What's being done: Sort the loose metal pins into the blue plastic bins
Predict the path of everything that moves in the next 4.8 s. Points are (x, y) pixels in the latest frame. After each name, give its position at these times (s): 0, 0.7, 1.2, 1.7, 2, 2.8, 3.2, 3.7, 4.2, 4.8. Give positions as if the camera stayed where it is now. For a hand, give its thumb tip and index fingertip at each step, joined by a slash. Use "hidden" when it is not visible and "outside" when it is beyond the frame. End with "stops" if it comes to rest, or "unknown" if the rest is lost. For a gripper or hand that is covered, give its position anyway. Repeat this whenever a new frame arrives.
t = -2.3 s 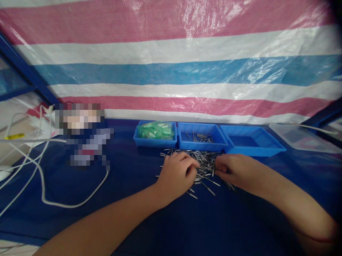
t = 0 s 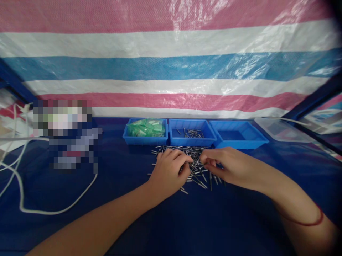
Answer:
metal pin: (199, 160) (189, 157) (191, 154) (202, 136) hidden hidden hidden hidden hidden hidden
metal pin: hidden hidden hidden hidden hidden (208, 154) (192, 155) (192, 154) (198, 131) hidden
left hand: (187, 166)/(193, 164) (193, 161)/(191, 163) (188, 157)/(188, 157) (187, 165)/(193, 168) (183, 165)/(190, 166) (198, 169)/(196, 157) (191, 159)/(190, 159) (189, 157)/(192, 155) (183, 155)/(189, 149) (195, 171)/(196, 172)
right hand: (208, 166)/(205, 169) (193, 157)/(194, 159) (196, 157)/(194, 160) (207, 140)/(204, 143) (222, 157)/(222, 162) (211, 154)/(212, 158) (196, 158)/(195, 160) (196, 157)/(196, 158) (204, 134)/(205, 131) (206, 140)/(203, 139)

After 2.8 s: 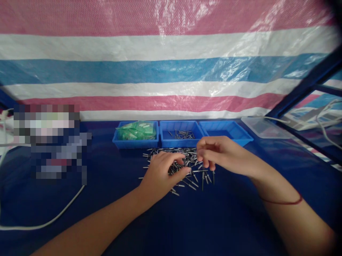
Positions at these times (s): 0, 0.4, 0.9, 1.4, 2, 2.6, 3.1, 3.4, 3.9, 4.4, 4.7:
metal pin: (197, 156) (182, 157) (181, 156) (188, 133) hidden hidden hidden hidden hidden hidden hidden
metal pin: hidden hidden hidden hidden hidden hidden (179, 153) (176, 155) (176, 152) (177, 152) (183, 132)
left hand: (188, 171)/(185, 159) (180, 161)/(180, 161) (178, 160)/(181, 158) (173, 157)/(178, 151) (186, 173)/(187, 174) (186, 172)/(185, 173) (177, 158)/(177, 159) (173, 158)/(175, 159) (175, 156)/(177, 154) (174, 154)/(176, 155) (167, 162)/(164, 157)
right hand: (199, 156)/(200, 159) (184, 160)/(184, 162) (184, 160)/(185, 160) (193, 136)/(194, 133) (195, 142)/(192, 141) (185, 154)/(183, 155) (183, 153)/(183, 160) (177, 157)/(177, 167) (178, 156)/(177, 165) (182, 152)/(186, 156) (191, 134)/(192, 132)

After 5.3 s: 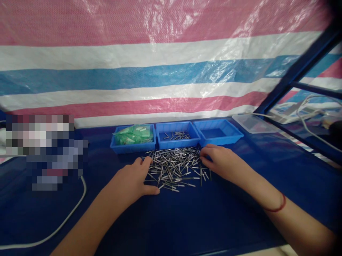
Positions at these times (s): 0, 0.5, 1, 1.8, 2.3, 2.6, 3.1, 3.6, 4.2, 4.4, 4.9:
metal pin: hidden hidden (168, 153) (171, 152) (179, 132) hidden hidden hidden hidden hidden hidden
left hand: (157, 189)/(153, 164) (170, 169)/(162, 160) (167, 154)/(167, 154) (168, 153)/(169, 151) (167, 153)/(164, 141) (171, 161)/(174, 161) (173, 165)/(175, 169) (174, 167)/(175, 170) (174, 168)/(175, 172) stops
right hand: (203, 157)/(201, 159) (202, 157)/(205, 161) (168, 157)/(168, 160) (172, 156)/(173, 157) (182, 139)/(182, 138) (199, 137)/(199, 142) (199, 149)/(199, 153) (197, 149)/(199, 152) (196, 152)/(197, 152) (196, 152)/(198, 153) (195, 154)/(199, 156)

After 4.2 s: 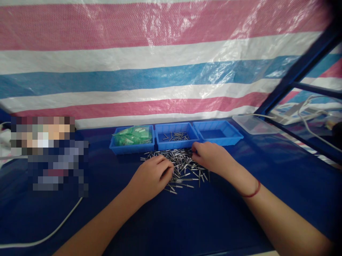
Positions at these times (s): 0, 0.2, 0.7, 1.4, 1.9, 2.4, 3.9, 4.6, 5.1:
left hand: (172, 169)/(173, 172) (172, 169)/(173, 173) (173, 170)/(173, 173) (173, 172)/(173, 174) (173, 172)/(173, 175) (173, 170)/(174, 169) (170, 158)/(171, 158) (191, 166)/(190, 166) (200, 166)/(199, 165)
right hand: (195, 153)/(196, 153) (195, 153)/(197, 154) (194, 155)/(198, 157) (198, 154)/(198, 152) (196, 155)/(195, 152) (198, 156)/(201, 159) (175, 159)/(183, 163) (197, 132)/(195, 133) (196, 136)/(193, 138)

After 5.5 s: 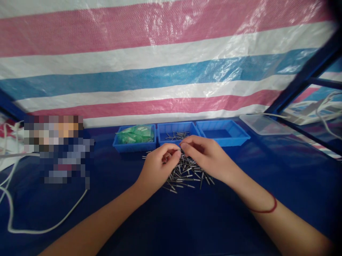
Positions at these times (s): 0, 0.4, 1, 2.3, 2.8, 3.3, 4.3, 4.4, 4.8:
metal pin: (180, 149) (170, 157) (168, 159) hidden hidden hidden hidden hidden hidden
left hand: (180, 154)/(181, 153) (168, 160)/(170, 157) (170, 164)/(167, 161) (171, 164)/(174, 162) (192, 157)/(189, 159) (194, 161)/(189, 159) (188, 158)/(187, 159) (188, 158)/(187, 158) (188, 158)/(187, 161)
right hand: (183, 146)/(182, 152) (171, 157)/(169, 157) (169, 158)/(170, 158) (194, 134)/(190, 135) (201, 139)/(198, 144) (206, 141)/(203, 147) (199, 159)/(201, 163) stops

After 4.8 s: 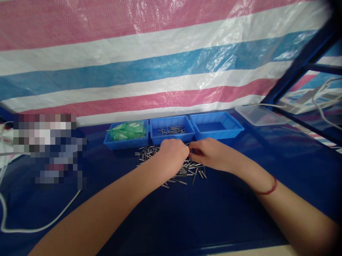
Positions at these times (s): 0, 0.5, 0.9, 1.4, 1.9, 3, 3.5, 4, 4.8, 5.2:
left hand: (180, 153)/(180, 156) (181, 158)/(182, 157) (181, 162)/(182, 158) (181, 161)/(180, 157) (184, 161)/(178, 160) (155, 144)/(157, 148) (156, 152)/(158, 151) (157, 153)/(161, 151) (164, 162)/(164, 162) (166, 163)/(165, 164)
right hand: (190, 155)/(193, 159) (190, 156)/(193, 159) (190, 156)/(193, 159) (189, 156)/(193, 160) (191, 156)/(192, 159) (157, 155)/(161, 163) (158, 155)/(157, 157) (163, 150)/(164, 154) (170, 144)/(167, 144) (167, 149)/(166, 152)

